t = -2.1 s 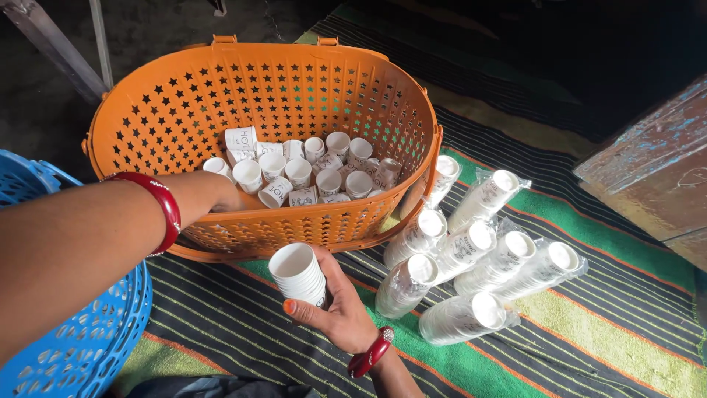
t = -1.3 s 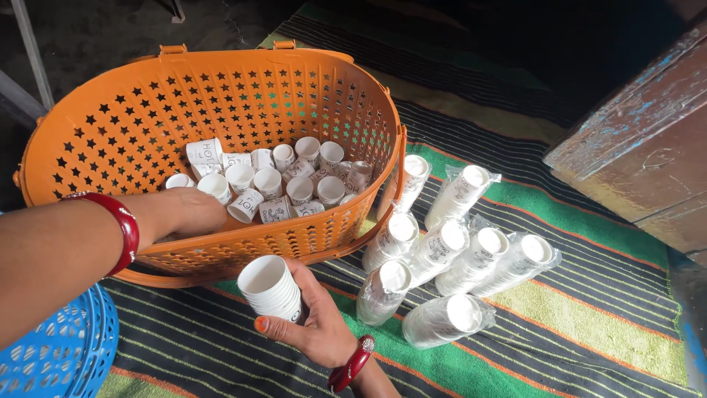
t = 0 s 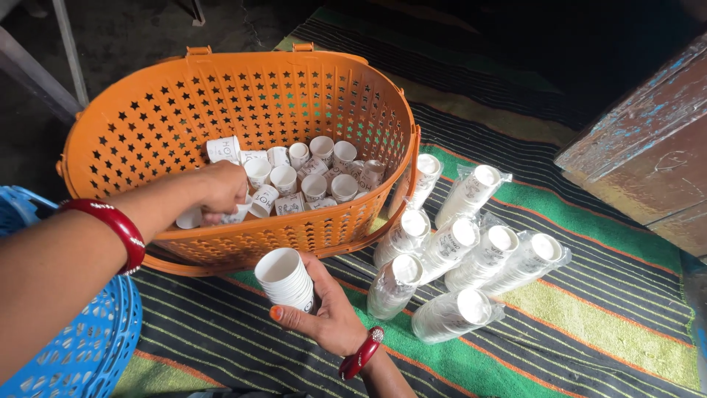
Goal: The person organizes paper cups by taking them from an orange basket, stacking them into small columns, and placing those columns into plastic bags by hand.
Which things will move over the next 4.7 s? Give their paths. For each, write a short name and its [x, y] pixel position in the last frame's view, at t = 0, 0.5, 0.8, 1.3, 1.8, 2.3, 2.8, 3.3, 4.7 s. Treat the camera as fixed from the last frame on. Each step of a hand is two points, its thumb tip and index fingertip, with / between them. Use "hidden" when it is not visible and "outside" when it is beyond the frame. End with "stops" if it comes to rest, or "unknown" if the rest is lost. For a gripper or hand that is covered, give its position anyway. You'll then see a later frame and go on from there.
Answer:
white printed paper cup: [235, 210] [231, 211] [240, 200] [253, 184] [271, 252] [279, 263] hidden hidden hidden
white printed paper cup: hidden hidden hidden hidden [205, 208] [205, 208] [214, 201] [216, 207] [235, 183]
left hand: [236, 210]/[228, 211] [217, 218]/[225, 211] [233, 204]/[228, 204] [209, 188]/[233, 181] [241, 264]/[263, 253] [259, 289]/[277, 278] [222, 219]/[228, 179] [208, 228]/[208, 227] [235, 207]/[222, 194]

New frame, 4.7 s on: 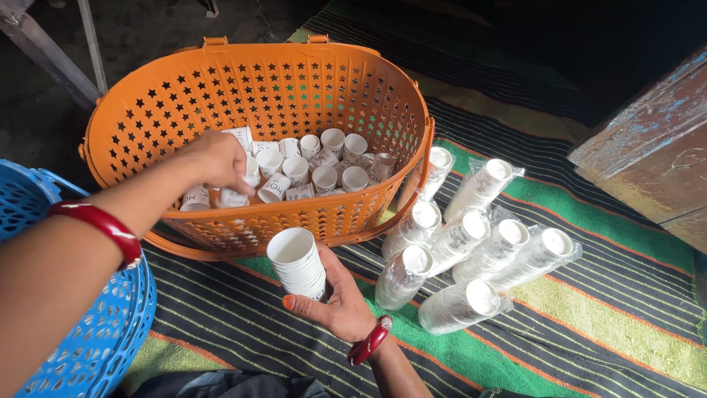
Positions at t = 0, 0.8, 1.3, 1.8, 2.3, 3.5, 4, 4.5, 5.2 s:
stack of nested white paper cups: [298, 266] [305, 273] [304, 259] [299, 261] [299, 261] [302, 261] [308, 265] [308, 254] [308, 255]
white printed paper cup: [247, 172] [298, 254] hidden hidden hidden hidden hidden hidden hidden
white printed paper cup: [212, 173] [212, 173] [241, 170] [232, 191] [241, 192] [249, 115] [304, 242] hidden hidden
white printed paper cup: hidden hidden hidden hidden hidden [239, 194] [239, 194] [274, 186] [270, 190]
left hand: [248, 196]/[234, 183] [306, 268]/[291, 274] [223, 209]/[230, 172] [219, 206]/[209, 192] [211, 188]/[230, 157] [251, 115]/[250, 111] [307, 264]/[303, 262] [258, 203]/[276, 192] [244, 201]/[262, 193]

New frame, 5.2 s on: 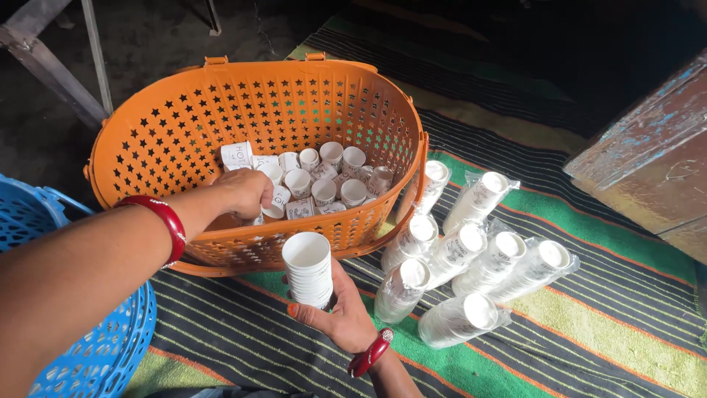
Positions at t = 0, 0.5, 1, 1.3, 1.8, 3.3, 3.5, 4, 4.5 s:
stack of nested white paper cups: [309, 272] [309, 273] [313, 284] [303, 278] [309, 269] [275, 296] [287, 298] [297, 302] [285, 303]
white printed paper cup: [272, 205] [273, 154] [303, 250] hidden hidden hidden hidden hidden hidden
left hand: [246, 216]/[264, 208] [270, 146]/[278, 126] [305, 282]/[334, 245] [321, 199]/[311, 187] [274, 233]/[278, 235] [252, 309]/[268, 273] [259, 301]/[284, 272] [279, 294]/[307, 280] [271, 294]/[300, 286]
right hand: [289, 313]/[301, 255] [289, 314]/[301, 255] [289, 319]/[299, 258] [286, 320]/[298, 257] [289, 309]/[304, 248] [268, 375]/[263, 290] [343, 326]/[303, 279] [369, 205]/[363, 205] [351, 182]/[346, 171]

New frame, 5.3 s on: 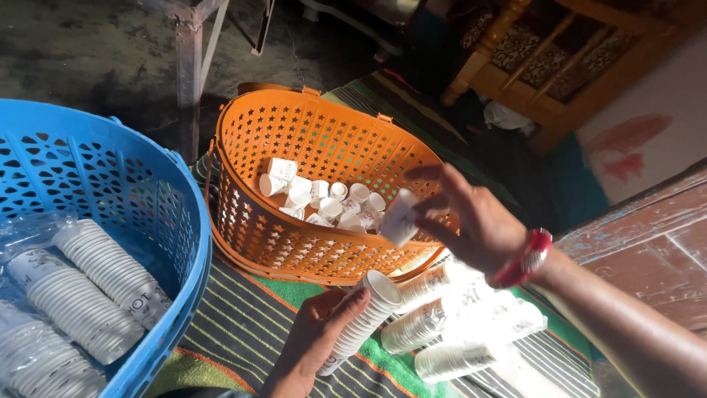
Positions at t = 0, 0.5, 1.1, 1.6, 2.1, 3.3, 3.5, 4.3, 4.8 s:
stack of nested white paper cups: [359, 322] [358, 324] [362, 309] [355, 310] [356, 312] [356, 307] [353, 304] [354, 303] [362, 311]
white printed paper cup: [400, 218] [382, 286] hidden hidden hidden hidden hidden hidden hidden
white printed paper cup: hidden hidden hidden hidden hidden hidden hidden [380, 202] [393, 257]
left hand: [362, 298]/[368, 309] [364, 302]/[372, 308] [358, 293]/[368, 300] [356, 293]/[364, 301] [358, 290]/[364, 306] [353, 288]/[365, 297] [347, 284]/[363, 290] [356, 282]/[365, 296] [364, 288]/[370, 302]
right hand: [418, 221]/[415, 174] [402, 291]/[398, 277] [360, 244]/[340, 226] [356, 238]/[347, 226] [384, 228]/[385, 233] [381, 192]/[383, 191] [386, 243]/[373, 236] [378, 213]/[386, 180] [412, 270]/[403, 256]

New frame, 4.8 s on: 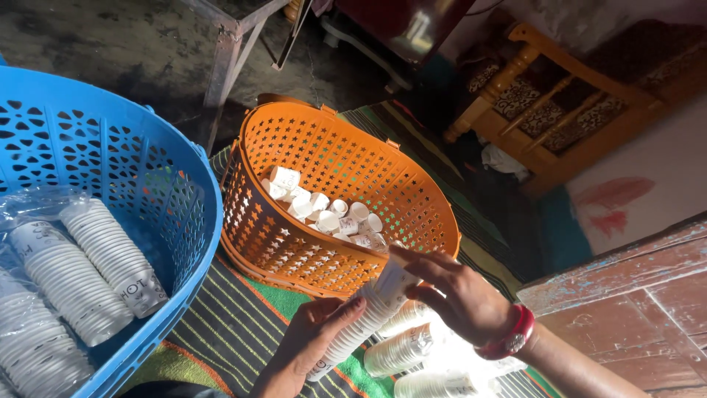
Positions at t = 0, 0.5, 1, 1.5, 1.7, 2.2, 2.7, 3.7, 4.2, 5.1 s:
stack of nested white paper cups: [353, 329] [352, 318] [351, 309] [353, 311] [357, 309] [359, 317] [359, 315] [359, 314] [363, 311] [362, 301]
white printed paper cup: hidden hidden hidden [361, 234] [383, 233] [390, 260] hidden hidden hidden hidden
white printed paper cup: hidden hidden hidden hidden hidden hidden [392, 241] [393, 252] [411, 216] hidden
left hand: [360, 307]/[362, 322] [354, 299]/[356, 316] [349, 296]/[357, 305] [351, 296]/[359, 307] [356, 295]/[364, 308] [360, 294]/[368, 308] [360, 300]/[362, 318] [359, 303]/[359, 318] [364, 294]/[365, 318] [356, 291]/[362, 302]
right hand: [411, 296]/[404, 281] [406, 232]/[402, 229] [370, 259]/[370, 257] [370, 240]/[369, 237] [372, 228]/[374, 209] [412, 264]/[404, 226] [420, 220]/[411, 215] [378, 253]/[380, 245] [420, 215]/[416, 208] [380, 251]/[365, 242]

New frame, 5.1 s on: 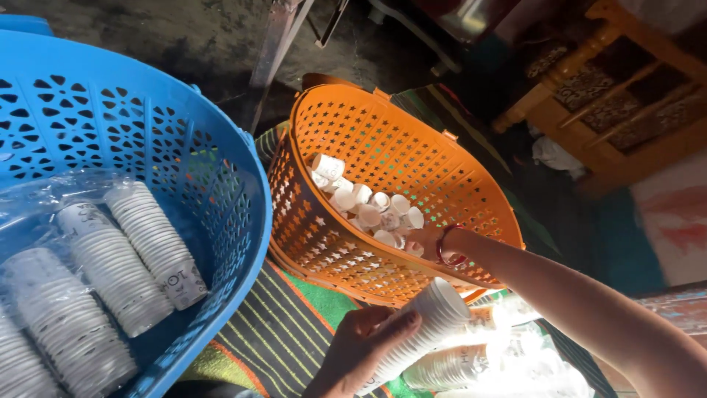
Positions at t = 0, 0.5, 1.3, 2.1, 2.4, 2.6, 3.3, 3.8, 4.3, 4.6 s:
stack of nested white paper cups: [416, 333] [416, 336] [416, 336] [417, 333] [421, 326] [423, 325] [419, 327] [441, 354] [398, 349] [365, 376]
white printed paper cup: hidden hidden hidden hidden [416, 246] [417, 245] [463, 214] [486, 333] hidden hidden
left hand: [411, 322]/[415, 332] [413, 329]/[415, 333] [411, 325]/[412, 341] [411, 321]/[416, 336] [412, 318]/[416, 328] [414, 319]/[414, 329] [415, 314]/[413, 332] [436, 347]/[427, 358] [401, 335]/[396, 330] [366, 329]/[342, 326]
right hand: [426, 261]/[408, 250] [416, 262]/[418, 261] [421, 240]/[423, 237] [479, 248]/[459, 261] [411, 228]/[413, 223] [408, 238]/[407, 229] [476, 214]/[485, 189] [494, 370]/[499, 346] [377, 382]/[440, 320] [356, 378]/[397, 313]

